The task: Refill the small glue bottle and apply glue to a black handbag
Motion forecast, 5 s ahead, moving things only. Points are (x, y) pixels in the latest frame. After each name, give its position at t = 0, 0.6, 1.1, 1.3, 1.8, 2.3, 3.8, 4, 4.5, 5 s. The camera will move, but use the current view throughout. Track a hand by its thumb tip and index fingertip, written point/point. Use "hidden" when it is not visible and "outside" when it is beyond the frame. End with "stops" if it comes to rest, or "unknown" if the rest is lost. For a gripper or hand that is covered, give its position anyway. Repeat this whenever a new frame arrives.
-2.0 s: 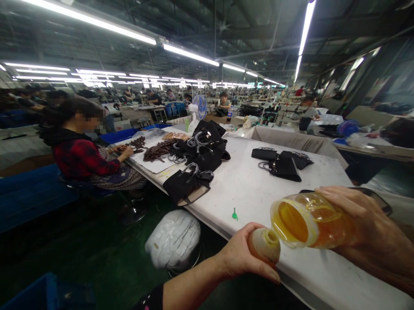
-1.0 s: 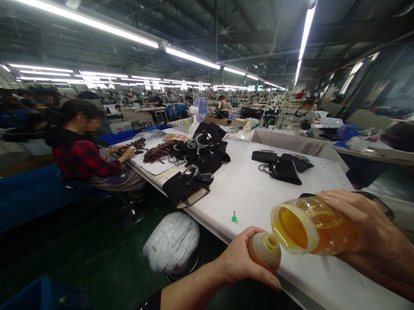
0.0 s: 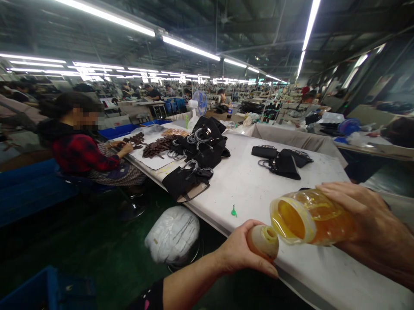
left hand: (276, 290)/(267, 232) (279, 286)/(267, 233) (282, 288)/(269, 234) (280, 284)/(269, 233) (279, 282)/(267, 230) (278, 281)/(268, 229) (280, 284)/(269, 230) (280, 283)/(269, 229) (280, 284)/(269, 229) (281, 286)/(269, 231)

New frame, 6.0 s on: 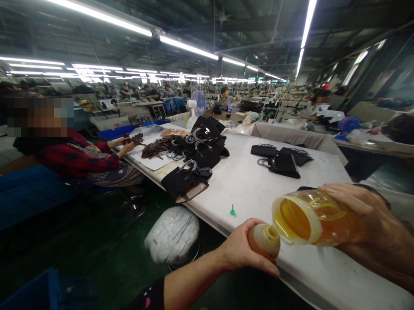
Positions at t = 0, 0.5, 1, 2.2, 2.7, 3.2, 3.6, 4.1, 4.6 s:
large clear jar of amber glue: (318, 218) (315, 215) (316, 214) (317, 216) (322, 217) (334, 219) stops
small plastic glue bottle: (265, 241) (265, 238) (265, 238) (264, 242) (268, 246) (275, 248) stops
left hand: (278, 289)/(267, 231) (278, 283)/(267, 229) (278, 283)/(268, 229) (280, 292)/(267, 232) (287, 298)/(269, 234) (298, 305)/(276, 236) (301, 306)/(278, 237) (301, 301)/(279, 236) (299, 299)/(278, 235)
right hand: (319, 223)/(327, 192) (318, 220)/(327, 189) (318, 220)/(325, 189) (323, 218)/(330, 189) (329, 220)/(334, 189) (339, 222)/(350, 191) (342, 222)/(355, 193) stops

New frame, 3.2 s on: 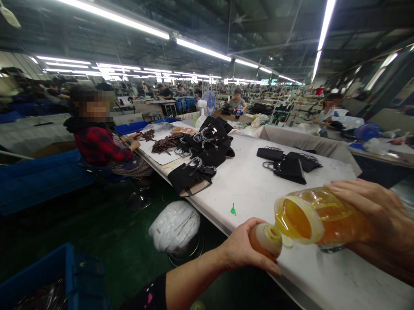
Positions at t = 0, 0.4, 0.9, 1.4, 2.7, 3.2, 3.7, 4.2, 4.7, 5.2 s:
left hand: (280, 289)/(269, 231) (283, 290)/(271, 233) (284, 286)/(272, 232) (282, 284)/(271, 231) (279, 289)/(269, 233) (277, 287)/(269, 232) (275, 286)/(267, 231) (274, 285)/(266, 231) (274, 282)/(266, 231) (272, 281)/(265, 229)
right hand: (328, 220)/(336, 190) (332, 221)/(341, 192) (331, 219)/(342, 191) (330, 219)/(341, 190) (325, 223)/(337, 191) (324, 221)/(337, 191) (322, 220)/(334, 190) (321, 221)/(330, 192) (319, 220)/(330, 190) (319, 219)/(327, 189)

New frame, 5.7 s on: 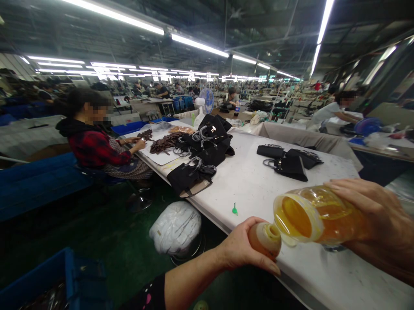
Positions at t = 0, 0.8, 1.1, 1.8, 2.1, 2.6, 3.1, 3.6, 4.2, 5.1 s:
left hand: (278, 286)/(269, 230) (279, 286)/(269, 230) (278, 285)/(268, 231) (278, 288)/(269, 232) (279, 290)/(268, 232) (278, 288)/(268, 232) (277, 286)/(268, 232) (276, 285)/(267, 232) (277, 283)/(267, 230) (277, 277)/(267, 226)
right hand: (324, 220)/(337, 190) (325, 219)/(335, 190) (325, 219)/(335, 190) (326, 219)/(335, 190) (328, 219)/(338, 190) (326, 218)/(335, 189) (325, 217)/(332, 189) (324, 216)/(331, 189) (324, 215)/(330, 186) (318, 215)/(328, 185)

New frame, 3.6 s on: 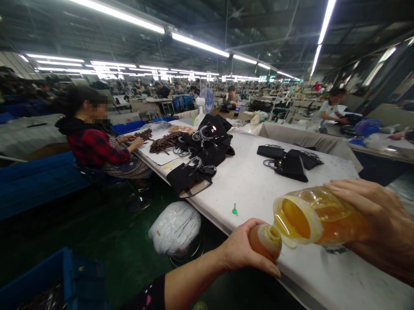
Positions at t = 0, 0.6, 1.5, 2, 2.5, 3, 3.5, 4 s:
small plastic glue bottle: (266, 242) (267, 240) (266, 237) (266, 236) (266, 237) (267, 238) (267, 236) (267, 234)
left hand: (278, 289)/(268, 233) (279, 287)/(268, 231) (279, 281)/(268, 228) (281, 280)/(270, 227) (280, 280)/(269, 228) (280, 281)/(270, 228) (279, 280)/(270, 227) (279, 277)/(270, 225)

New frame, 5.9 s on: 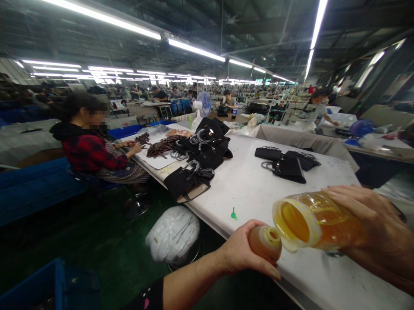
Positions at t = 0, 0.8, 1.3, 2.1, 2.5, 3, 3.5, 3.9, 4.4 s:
large clear jar of amber glue: (319, 221) (317, 219) (317, 220) (316, 221) (315, 219) (315, 218) (312, 217) (312, 216) (315, 214)
left hand: (278, 293)/(268, 234) (277, 291)/(266, 233) (276, 292)/(266, 234) (276, 293)/(266, 233) (274, 291)/(266, 234) (275, 289)/(266, 233) (273, 288)/(265, 232) (274, 285)/(265, 231) (275, 279)/(266, 229)
right hand: (323, 225)/(335, 195) (322, 223)/(333, 196) (321, 223)/(331, 195) (322, 224)/(333, 197) (323, 223)/(333, 197) (322, 221)/(329, 194) (321, 220)/(328, 194) (321, 218)/(325, 192) (320, 219)/(330, 191)

